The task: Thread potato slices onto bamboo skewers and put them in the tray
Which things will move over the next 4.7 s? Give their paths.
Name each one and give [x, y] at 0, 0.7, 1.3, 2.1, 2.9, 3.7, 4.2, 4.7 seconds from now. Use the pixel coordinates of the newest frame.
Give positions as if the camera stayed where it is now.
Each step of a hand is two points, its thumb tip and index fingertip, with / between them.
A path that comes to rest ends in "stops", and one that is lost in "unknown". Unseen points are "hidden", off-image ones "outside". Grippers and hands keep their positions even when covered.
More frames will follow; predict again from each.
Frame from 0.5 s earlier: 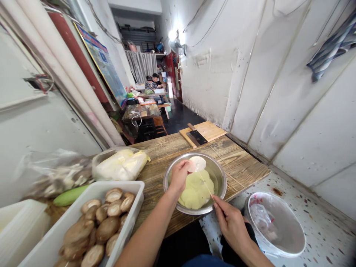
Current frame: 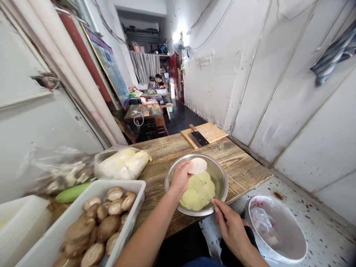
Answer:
bamboo skewer: [209, 191] [224, 216] [221, 216] [220, 217] [215, 192] [231, 169] [223, 176] [211, 186]
large pale potato slice: [197, 165] [208, 169] [207, 171] [208, 170] [203, 167] [236, 179] [229, 189] [219, 196]
round yellowish potato slice: hidden hidden hidden hidden hidden hidden [204, 169] [195, 162]
left hand: [193, 162]/[193, 164] [203, 165]/[203, 168] [203, 166]/[202, 169] [204, 166]/[203, 169] [202, 164]/[202, 164] [214, 191]/[209, 183] [208, 169]/[207, 166] [197, 158]/[193, 156]
right hand: [217, 208]/[210, 201] [212, 184]/[206, 179] [211, 188]/[205, 181] [211, 187]/[206, 188] [223, 207]/[217, 206] [238, 192]/[234, 195] [233, 200]/[229, 206] [223, 206]/[224, 218]

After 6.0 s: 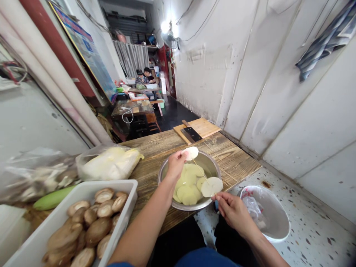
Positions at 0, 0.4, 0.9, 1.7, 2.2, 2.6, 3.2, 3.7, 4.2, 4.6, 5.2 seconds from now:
bamboo skewer: [205, 177] [205, 177] [205, 178] [204, 176] [203, 174] [202, 168] [201, 168] [200, 169] [207, 161] [217, 162] [221, 164]
large pale potato slice: [212, 187] [211, 187] [211, 184] [210, 184] [209, 182] [206, 174] [206, 174] [204, 175] [209, 166] [219, 166] [225, 171]
round yellowish potato slice: [190, 154] [193, 155] [192, 154] [191, 156] [192, 156] [197, 158] [196, 157] [197, 162] [204, 152] [214, 152] [219, 157]
left hand: [188, 152]/[189, 153] [192, 155]/[193, 155] [191, 154]/[192, 155] [186, 154]/[188, 152] [188, 155]/[187, 154] [193, 155]/[196, 152] [192, 153]/[196, 150] [197, 156]/[201, 154] [202, 164]/[206, 166] [206, 189]/[208, 180] [203, 177]/[198, 177]
right hand: [215, 194]/[215, 205] [215, 194]/[216, 207] [215, 193]/[212, 201] [215, 194]/[214, 203] [213, 192]/[210, 197] [210, 183]/[206, 188] [208, 183]/[205, 189] [206, 184]/[203, 189] [211, 175]/[207, 179] [221, 175]/[217, 179] [227, 180]/[223, 185]

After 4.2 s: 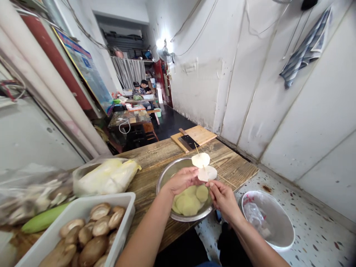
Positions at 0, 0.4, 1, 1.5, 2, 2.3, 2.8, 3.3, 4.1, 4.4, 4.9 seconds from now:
bamboo skewer: [204, 168] [214, 169] [219, 171] [210, 184] [207, 187] [207, 187] stops
large pale potato slice: [207, 174] [216, 173] [223, 178] [215, 189] [213, 193] [212, 194] [212, 194] [212, 195] [209, 194] stops
round yellowish potato slice: [201, 159] [211, 160] [216, 164] [206, 177] [203, 181] [202, 181] [201, 182] [201, 183] [199, 181] stops
left hand: [200, 172]/[204, 174] [205, 198]/[207, 188] [202, 185]/[197, 186] [191, 166]/[191, 164] [190, 163]/[189, 163] stops
right hand: [209, 182]/[205, 187] [218, 182]/[216, 187] [225, 187]/[221, 192] [219, 198]/[217, 206] [218, 202]/[215, 212] [218, 202]/[215, 211] [217, 203]/[217, 214] [217, 204]/[217, 216] [212, 201]/[212, 212] [211, 199]/[209, 209] [215, 203]/[211, 208]

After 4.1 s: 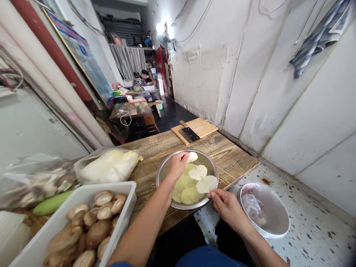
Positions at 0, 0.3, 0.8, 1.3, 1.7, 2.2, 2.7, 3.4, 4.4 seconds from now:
bamboo skewer: [202, 179] [202, 177] [203, 178] [203, 178] [203, 179] [207, 182] [208, 187] [207, 193] [202, 182]
large pale potato slice: [207, 185] [206, 182] [208, 183] [208, 184] [208, 185] [203, 185] [202, 188] [200, 189] [200, 179]
round yellowish potato slice: [198, 172] [197, 169] [198, 171] [198, 172] [198, 172] [193, 173] [192, 173] [191, 173] [194, 168]
right hand: [210, 191]/[209, 201] [209, 189]/[207, 198] [212, 193]/[208, 198] [211, 194]/[212, 205] [213, 193]/[211, 203] [191, 163]/[194, 164] [193, 162]/[193, 166] [194, 162]/[193, 165] [201, 166]/[201, 161]

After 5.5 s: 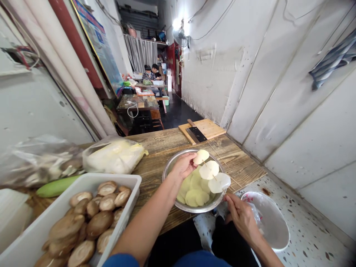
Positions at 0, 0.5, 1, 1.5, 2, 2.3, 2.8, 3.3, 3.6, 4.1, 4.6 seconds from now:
bamboo skewer: [217, 180] [213, 178] [213, 177] [210, 181] [211, 174] [206, 172] [204, 172] [204, 173] [203, 173] [208, 165] [205, 164]
large pale potato slice: [219, 182] [214, 178] [213, 176] [209, 180] [210, 170] [205, 168] [203, 167] [202, 168] [202, 167] [205, 158] [204, 155]
round yellowish potato slice: [209, 170] [205, 165] [204, 163] [200, 166] [204, 156] [199, 155] [196, 154] [196, 153] [196, 153] [201, 145] [199, 145]
small oval potato slice: [201, 156] [200, 153] [198, 152] [196, 154] [198, 145] [195, 144] [193, 144] [194, 144] [192, 145] [199, 136] [198, 135]
left hand: [198, 154]/[195, 154] [196, 152]/[201, 150] [194, 151]/[198, 147] [194, 149]/[197, 147] [206, 155]/[210, 153] [205, 153]/[207, 151] [202, 151]/[205, 149] [201, 151]/[205, 150] [201, 153]/[204, 150] [213, 161]/[219, 164] [205, 153]/[210, 154]
right hand: [227, 198]/[222, 202] [221, 192]/[219, 201] [220, 190]/[218, 200] [217, 193]/[215, 204] [214, 184]/[210, 192] [209, 181]/[205, 190] [206, 180]/[203, 190] [206, 181]/[201, 190] [207, 181]/[201, 187] [208, 170]/[203, 178] [205, 170]/[199, 177]

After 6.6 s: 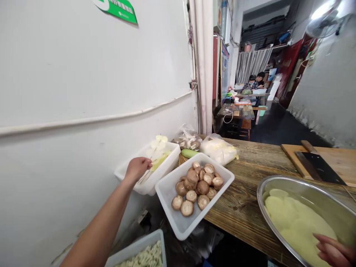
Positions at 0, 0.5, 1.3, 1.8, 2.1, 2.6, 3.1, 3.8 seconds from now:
thin pale potato slice: hidden hidden hidden hidden [302, 214] [327, 206] [317, 205] [326, 209]

